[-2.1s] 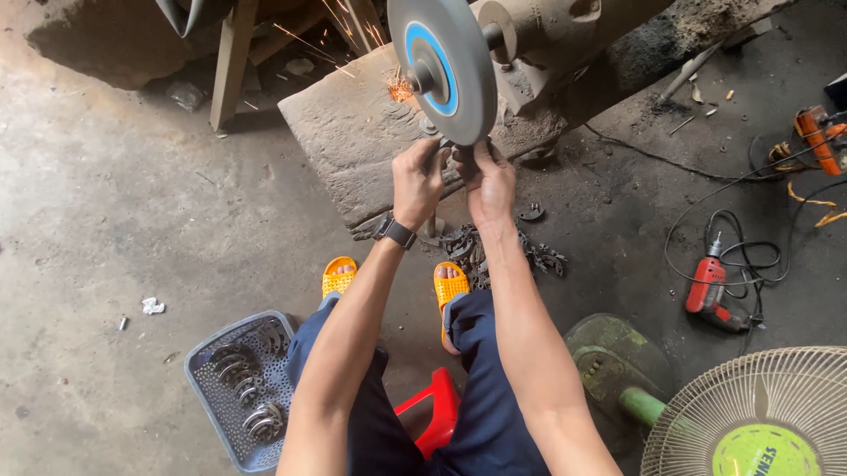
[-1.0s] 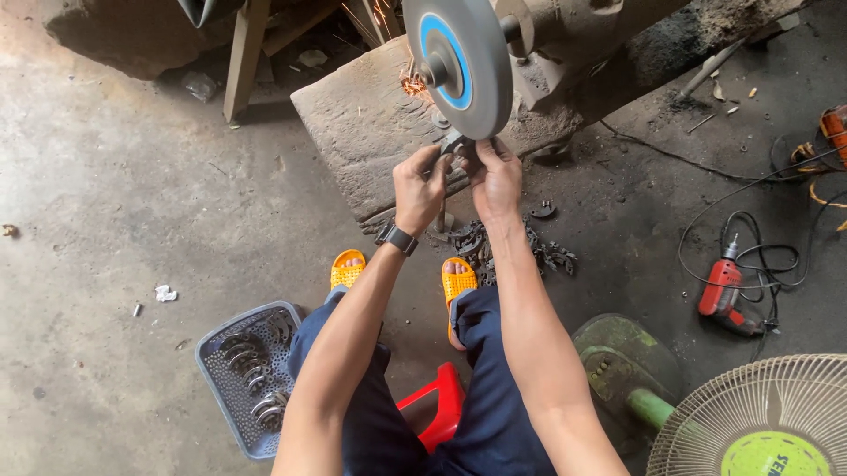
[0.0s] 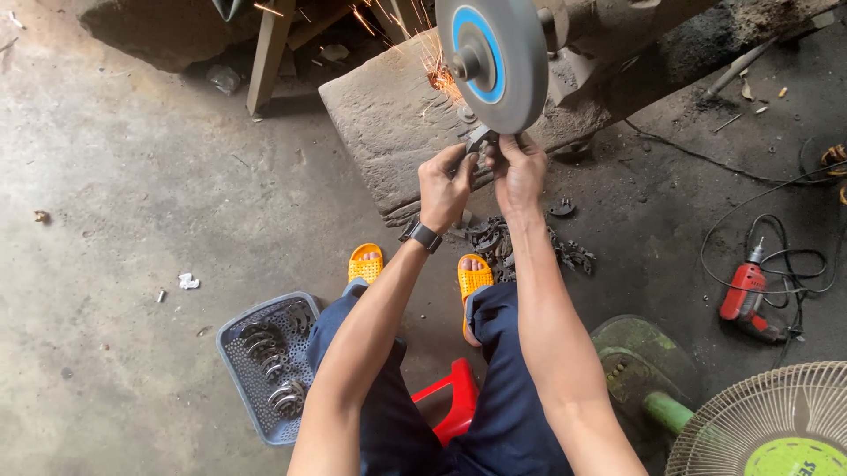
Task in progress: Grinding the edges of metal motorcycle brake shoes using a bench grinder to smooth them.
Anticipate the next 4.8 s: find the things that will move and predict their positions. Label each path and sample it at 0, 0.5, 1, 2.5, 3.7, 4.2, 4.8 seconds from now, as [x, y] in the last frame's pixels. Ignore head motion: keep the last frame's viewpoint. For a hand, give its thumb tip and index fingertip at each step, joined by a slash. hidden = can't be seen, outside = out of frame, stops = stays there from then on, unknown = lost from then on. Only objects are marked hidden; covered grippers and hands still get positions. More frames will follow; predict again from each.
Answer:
curved metal brake shoe: [479, 138] [490, 139] [495, 139] [490, 140] [465, 130] stops
left hand: [470, 152]/[475, 148] [487, 147]/[488, 143] [493, 146]/[497, 148] [486, 160]/[492, 174] [453, 149]/[453, 153] [451, 148]/[448, 154] [453, 150]/[454, 148]
right hand: [504, 127]/[500, 130] [521, 127]/[515, 128] [524, 122]/[516, 125] [507, 124]/[499, 136] [486, 130]/[479, 130] stops

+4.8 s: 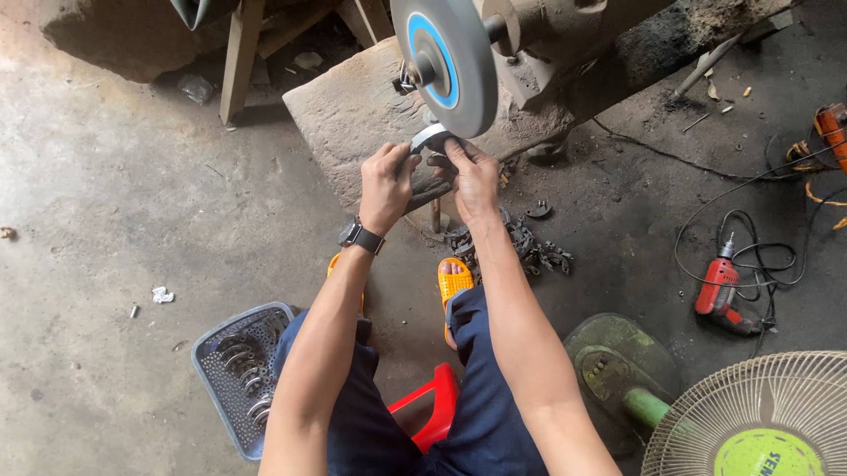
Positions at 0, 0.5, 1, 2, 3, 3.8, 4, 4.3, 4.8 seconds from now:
curved metal brake shoe: [429, 135] [423, 131] [436, 145] [453, 148] [462, 143] [442, 152] [441, 165] [437, 226] [342, 394]
left hand: [416, 155]/[417, 153] [413, 145]/[410, 147] [417, 161]/[418, 155] [444, 164]/[451, 168] [441, 149]/[445, 142] [423, 175]/[420, 163] [423, 190]/[422, 181] [445, 263]/[446, 246] [355, 431]/[353, 413]
right hand: [448, 137]/[443, 135] [447, 137]/[440, 136] [453, 153]/[447, 150] [474, 143]/[470, 148] [478, 146]/[476, 145] [457, 153]/[455, 150] [455, 165]/[453, 162] [445, 207]/[435, 214] [348, 369]/[343, 373]

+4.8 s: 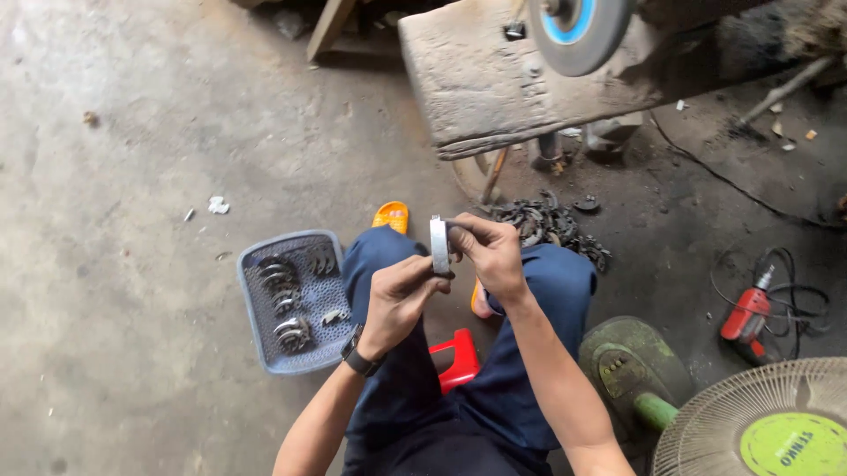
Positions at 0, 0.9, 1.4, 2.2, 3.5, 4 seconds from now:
curved metal brake shoe: [439, 246] [261, 301] [270, 288] hidden hidden hidden
left hand: [446, 279]/[451, 259] [278, 297]/[278, 302] [283, 283]/[278, 288] [331, 291]/[329, 294] [322, 249]/[327, 256] [531, 224]/[534, 201]
right hand: [447, 228]/[440, 233] [495, 204]/[495, 200] [487, 199]/[489, 196] [580, 233]/[583, 236] [582, 285]/[587, 292] [581, 277]/[590, 273]

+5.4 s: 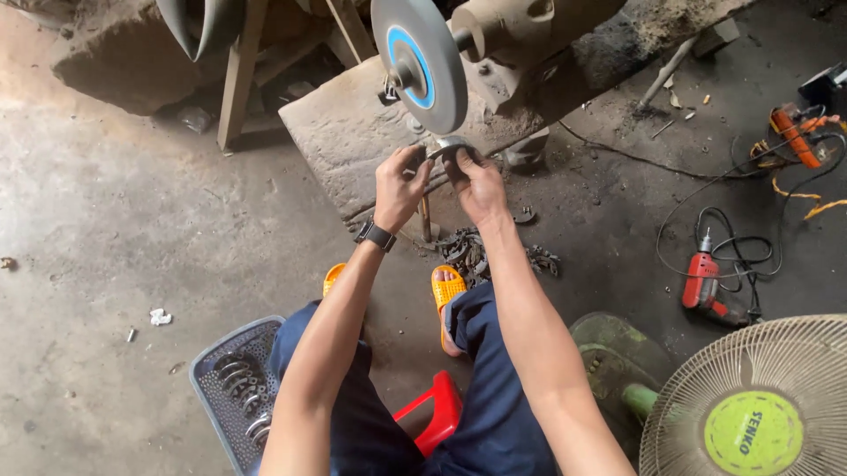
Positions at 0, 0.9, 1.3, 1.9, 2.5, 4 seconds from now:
curved metal brake shoe: [449, 145] [426, 133] [420, 131] [425, 133] [419, 135] [419, 139]
left hand: [431, 160]/[426, 148] [419, 135]/[414, 133] [414, 136]/[410, 135] [422, 138]/[418, 134] [412, 147]/[411, 145] [410, 157]/[405, 151]
right hand: [461, 148]/[460, 148] [447, 135]/[445, 130] [441, 134]/[440, 130] [449, 128]/[447, 126] [435, 128]/[435, 128] [431, 134]/[430, 136]

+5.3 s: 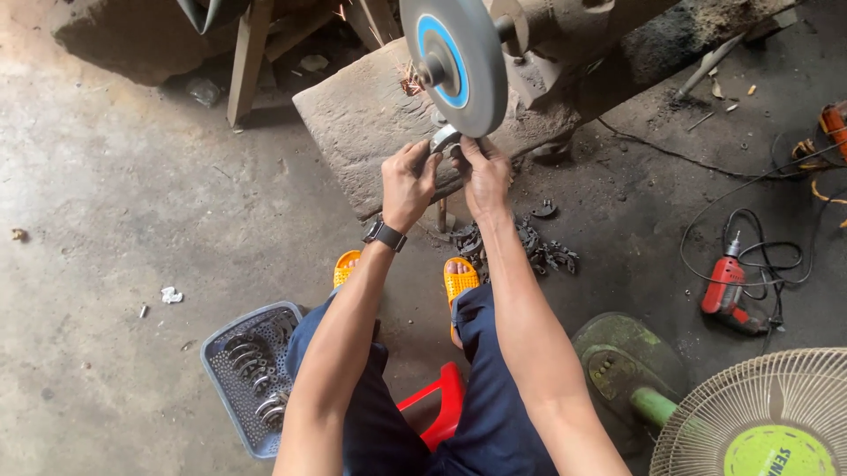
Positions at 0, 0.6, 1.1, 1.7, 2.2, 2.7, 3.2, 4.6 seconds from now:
left hand: [436, 155]/[437, 149] [419, 158]/[415, 151] [440, 150]/[437, 144] [459, 139]/[458, 135] [451, 140]/[449, 138] [413, 155]/[412, 150] [449, 153]/[449, 157] [429, 159]/[429, 152]
right hand: [463, 134]/[459, 134] [445, 138]/[443, 136] [471, 139]/[468, 136] [489, 128]/[486, 126] [479, 131]/[476, 129] [440, 136]/[437, 133] [477, 132]/[473, 132] [454, 135]/[450, 136]

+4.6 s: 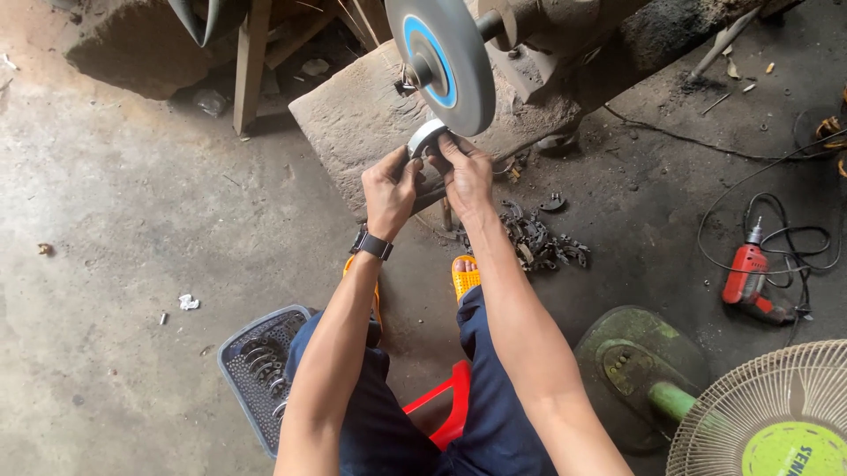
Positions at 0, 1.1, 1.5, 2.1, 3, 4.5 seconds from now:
curved metal brake shoe: [426, 135] [420, 137] [414, 135] [444, 142] [431, 141] [440, 139]
left hand: [419, 159]/[419, 153] [410, 162]/[407, 155] [401, 160]/[402, 151] [448, 162]/[446, 158] [427, 166]/[423, 155] [438, 154]/[440, 153]
right hand: [443, 134]/[440, 135] [436, 137]/[433, 140] [430, 138]/[426, 138] [462, 131]/[461, 135] [448, 137]/[447, 141] [462, 125]/[456, 127]

